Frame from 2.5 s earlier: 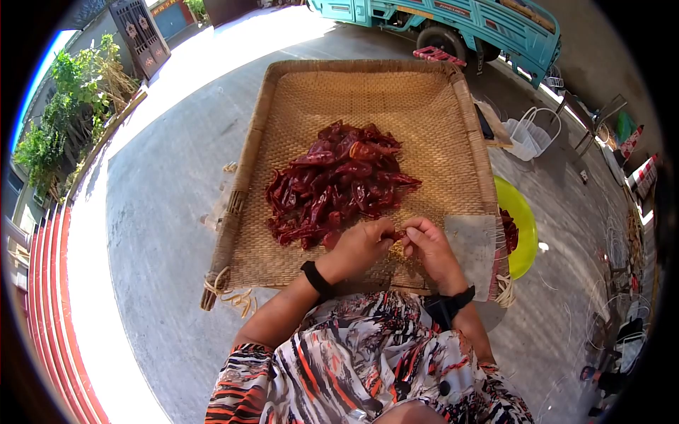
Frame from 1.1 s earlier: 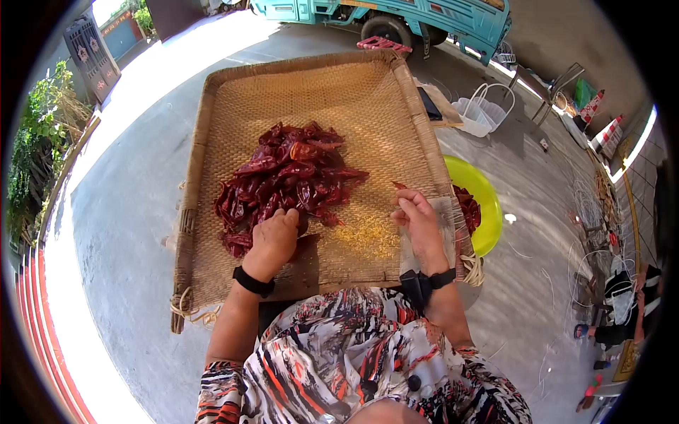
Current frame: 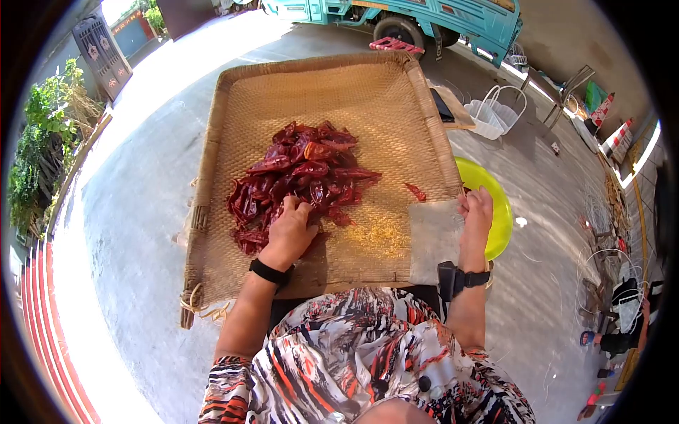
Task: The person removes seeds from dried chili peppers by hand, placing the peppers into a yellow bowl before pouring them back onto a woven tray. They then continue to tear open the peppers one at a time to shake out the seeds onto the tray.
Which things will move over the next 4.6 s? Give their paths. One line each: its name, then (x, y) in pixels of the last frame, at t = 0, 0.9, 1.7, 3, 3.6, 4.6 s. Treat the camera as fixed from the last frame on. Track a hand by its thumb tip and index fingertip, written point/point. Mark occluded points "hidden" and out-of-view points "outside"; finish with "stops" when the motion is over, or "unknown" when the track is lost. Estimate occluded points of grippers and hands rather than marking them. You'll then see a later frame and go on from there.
tapered dark red chili: hidden hidden (359, 220) hidden (379, 193) hidden
dried red chili: hidden hidden hidden (340, 238) (344, 236) (354, 234)
left hand: (312, 228)/(309, 208) (312, 220)/(310, 208) (341, 232)/(344, 225) (324, 233)/(321, 222) (339, 240)/(342, 226) (349, 234)/(347, 230)
right hand: (472, 193)/(477, 185) (367, 225)/(365, 216) (376, 212)/(373, 206) (378, 216)/(370, 210) (390, 203)/(382, 210) (354, 242)/(350, 232)

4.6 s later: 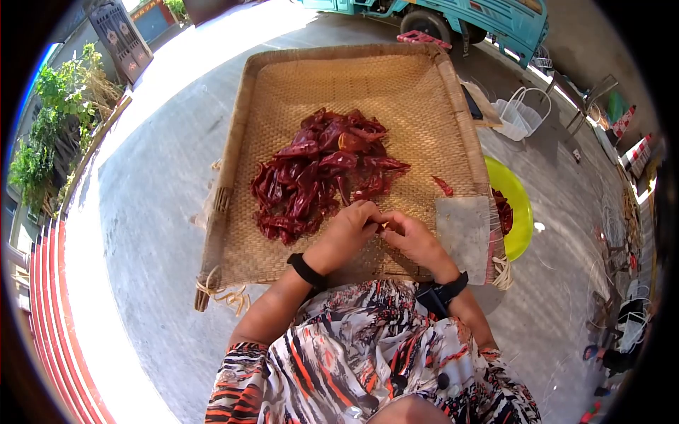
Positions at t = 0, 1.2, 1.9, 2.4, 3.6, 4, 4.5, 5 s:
dark maroon dried chili: hidden hidden hidden hidden (388, 225) (396, 202) (462, 171) (471, 173)
left hand: (376, 225)/(375, 220) (335, 213)/(341, 204) (344, 212)/(347, 200) (360, 211)/(359, 208) (375, 232)/(378, 231) (369, 220)/(375, 210) (353, 207)/(359, 188) (359, 220)/(365, 200)
right hand: (381, 233)/(377, 222) (472, 184)/(465, 177) (410, 202)/(405, 197) (410, 203)/(403, 199) (396, 209)/(391, 223) (419, 196)/(407, 204) (478, 184)/(464, 184) (480, 190)/(472, 185)

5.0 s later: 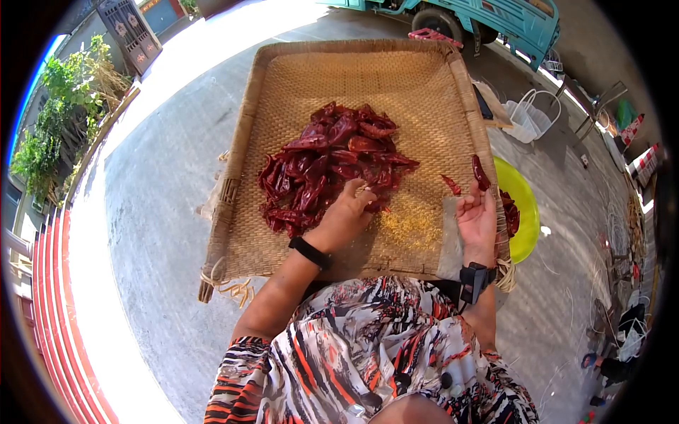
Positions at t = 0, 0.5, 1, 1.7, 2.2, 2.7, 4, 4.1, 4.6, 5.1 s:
dark maroon dried chili: (480, 173) (497, 177) hidden hidden hidden hidden hidden hidden hidden hidden
dried red chili: hidden hidden (379, 204) (448, 184) hidden hidden hidden hidden hidden hidden
dark red dried chili: hidden hidden hidden hidden hidden hidden hidden hidden (382, 229) (422, 197)
left hand: (367, 215)/(373, 196) (357, 218)/(370, 205) (370, 212)/(374, 201) (355, 205)/(355, 189) (299, 202)/(300, 205) (379, 217)/(373, 205) (333, 217)/(335, 202) (341, 217)/(341, 204) (381, 215)/(379, 208) (356, 213)/(351, 205)
right hand: (489, 190)/(481, 185) (494, 187)/(485, 177) (491, 186)/(483, 174) (455, 184)/(447, 183) (478, 188)/(467, 182) (382, 217)/(378, 208) (497, 184)/(489, 175) (478, 186)/(470, 180) (386, 213)/(379, 204) (430, 189)/(426, 183)

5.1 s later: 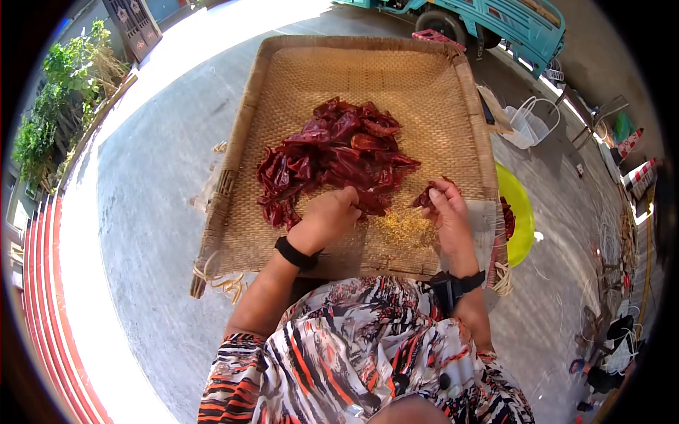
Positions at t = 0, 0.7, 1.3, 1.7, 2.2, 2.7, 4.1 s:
dark red dried chili: (424, 198) (498, 180) hidden hidden hidden hidden hidden
left hand: (357, 211)/(351, 202) (335, 216)/(334, 207) (355, 210)/(354, 199) (388, 222)/(391, 212) (360, 205)/(360, 190) (354, 210)/(354, 184) (370, 212)/(370, 205)
right hand: (433, 190)/(429, 184) (505, 182)/(501, 171) (518, 184)/(509, 170) (403, 204)/(391, 201) (432, 188)/(426, 190) (494, 182)/(484, 176) (388, 220)/(385, 201)

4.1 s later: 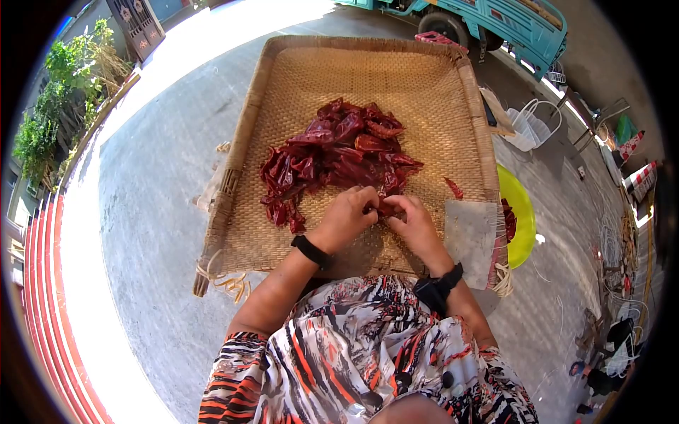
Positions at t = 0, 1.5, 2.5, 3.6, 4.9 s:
broad dark red chili: (388, 209) (395, 198) (393, 202) (393, 205) (506, 176)
left hand: (373, 212)/(373, 205) (375, 195)/(369, 187) (380, 205)/(377, 194) (379, 204)/(376, 192) (376, 199)/(370, 182)
right hand: (391, 220)/(387, 201) (408, 199)/(403, 192) (403, 204)/(400, 196) (393, 209)/(394, 198) (519, 178)/(507, 170)

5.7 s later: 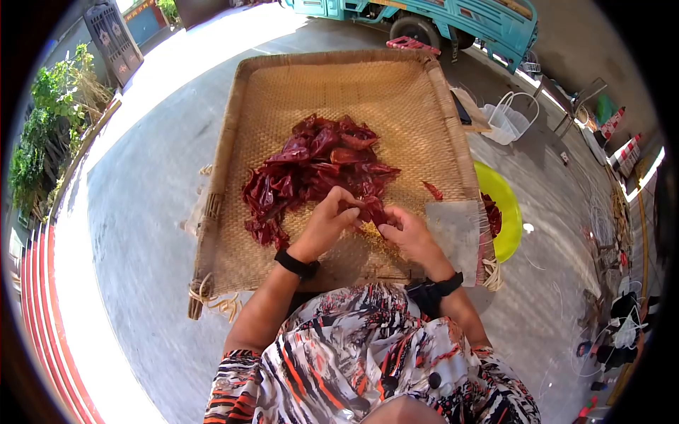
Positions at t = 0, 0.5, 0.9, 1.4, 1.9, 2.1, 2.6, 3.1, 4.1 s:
small slender red chili: (433, 191) (433, 191) (433, 191) (433, 191) (427, 191) (469, 175) hidden hidden hidden
short thin red chili: hidden hidden (383, 209) (419, 231) (419, 231) (419, 231) (417, 222) (424, 216) hidden
left hand: (357, 210)/(354, 202) (365, 214)/(361, 208) (366, 214)/(369, 206) (362, 238)/(363, 225) (349, 237)/(350, 230) (353, 224)/(351, 219) (363, 225)/(359, 222) (342, 218)/(338, 206) (341, 234)/(339, 216)
right hand: (380, 224)/(378, 214) (419, 200)/(407, 198) (404, 207)/(397, 211) (456, 181)/(453, 179) (432, 197)/(432, 185) (473, 182)/(477, 170) (408, 229)/(414, 214) (414, 222)/(417, 216) (389, 223)/(389, 206)

